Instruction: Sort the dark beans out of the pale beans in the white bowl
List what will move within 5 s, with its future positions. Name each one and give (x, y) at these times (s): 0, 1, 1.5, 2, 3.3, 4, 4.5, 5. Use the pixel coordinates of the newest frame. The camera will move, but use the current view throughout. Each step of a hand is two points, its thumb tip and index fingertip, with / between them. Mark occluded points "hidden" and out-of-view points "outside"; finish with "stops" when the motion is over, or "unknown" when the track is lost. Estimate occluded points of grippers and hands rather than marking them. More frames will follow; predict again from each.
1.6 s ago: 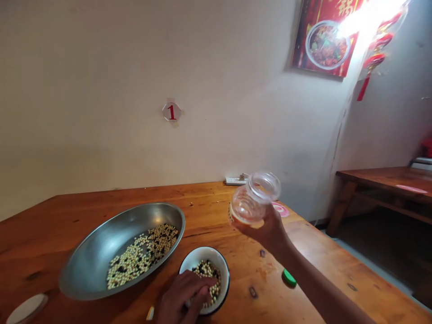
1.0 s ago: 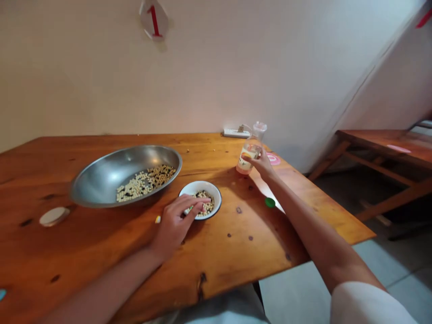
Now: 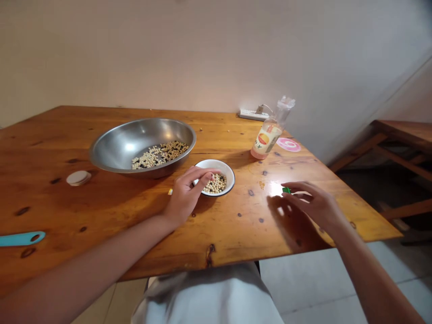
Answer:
green bottle cap: (287, 190) (208, 149) stops
white bottle cap: (78, 178) (78, 178) (78, 178) (78, 178) hidden (67, 216) (25, 202) (180, 145)
left hand: (214, 174)/(221, 172) (218, 177)/(225, 179) (219, 178)/(227, 176) (217, 176)/(226, 176) (218, 177)/(225, 177) (219, 188)/(228, 180) (217, 179)/(224, 179) (208, 167)/(215, 174)
right hand: (285, 193)/(284, 189) (208, 149)/(207, 146) (165, 138)/(162, 140) (161, 163)/(166, 164) unknown

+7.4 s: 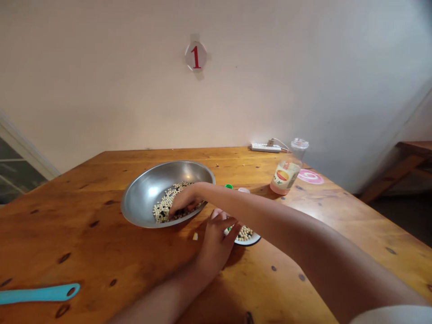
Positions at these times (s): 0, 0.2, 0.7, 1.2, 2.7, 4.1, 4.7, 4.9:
left hand: (240, 222)/(250, 225) (240, 222)/(248, 227) (242, 222)/(251, 223) (241, 222)/(250, 227) (236, 215)/(243, 211) stops
right hand: (168, 220)/(176, 215) (168, 217)/(177, 212) (176, 199)/(180, 198) (174, 208)/(182, 204) (209, 154)/(217, 163) (239, 165)/(247, 176) stops

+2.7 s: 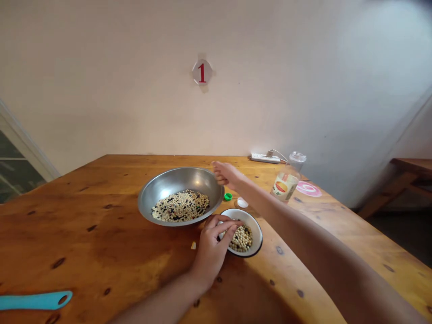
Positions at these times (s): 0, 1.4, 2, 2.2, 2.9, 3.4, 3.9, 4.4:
right hand: (211, 162)/(218, 172) (239, 174)/(247, 186) stops

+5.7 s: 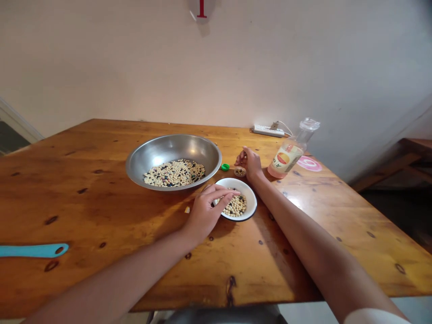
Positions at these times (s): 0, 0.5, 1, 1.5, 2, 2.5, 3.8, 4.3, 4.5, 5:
handful of mixed dark and pale beans: hidden hidden hidden hidden hidden hidden hidden (177, 165) (181, 152) hidden
left hand: (232, 195)/(241, 192) (233, 194)/(241, 192) (233, 194)/(241, 192) (233, 195)/(241, 191) (233, 195)/(242, 193) (235, 199)/(245, 198) stops
right hand: (244, 147)/(243, 156) (244, 145)/(242, 156) (244, 160)/(239, 157) (240, 165)/(235, 162) (232, 145)/(223, 146) (176, 173)/(182, 178) (161, 187)/(165, 190) (164, 163)/(169, 161) (175, 148)/(173, 144) (205, 127)/(215, 131)

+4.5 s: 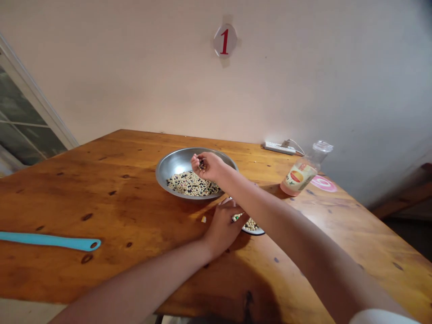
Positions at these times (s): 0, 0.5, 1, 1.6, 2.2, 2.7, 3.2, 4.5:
handful of mixed dark and pale beans: (202, 164) hidden hidden hidden hidden hidden hidden (253, 185)
right hand: (197, 160)/(196, 156) (225, 143)/(234, 147) (260, 155)/(266, 169) (256, 158)/(261, 172) (257, 158)/(261, 172) (257, 159)/(261, 172) (258, 159)/(262, 172) (266, 146)/(271, 162)

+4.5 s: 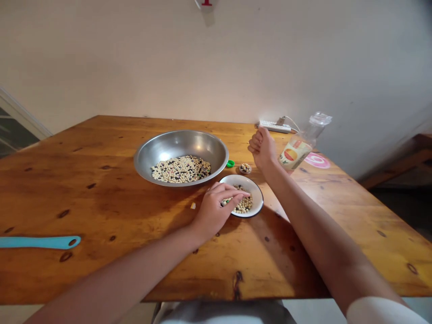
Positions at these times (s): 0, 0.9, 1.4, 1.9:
right hand: (258, 123)/(263, 140) (248, 156)/(246, 156) (245, 165)/(243, 165) (247, 163)/(244, 164)

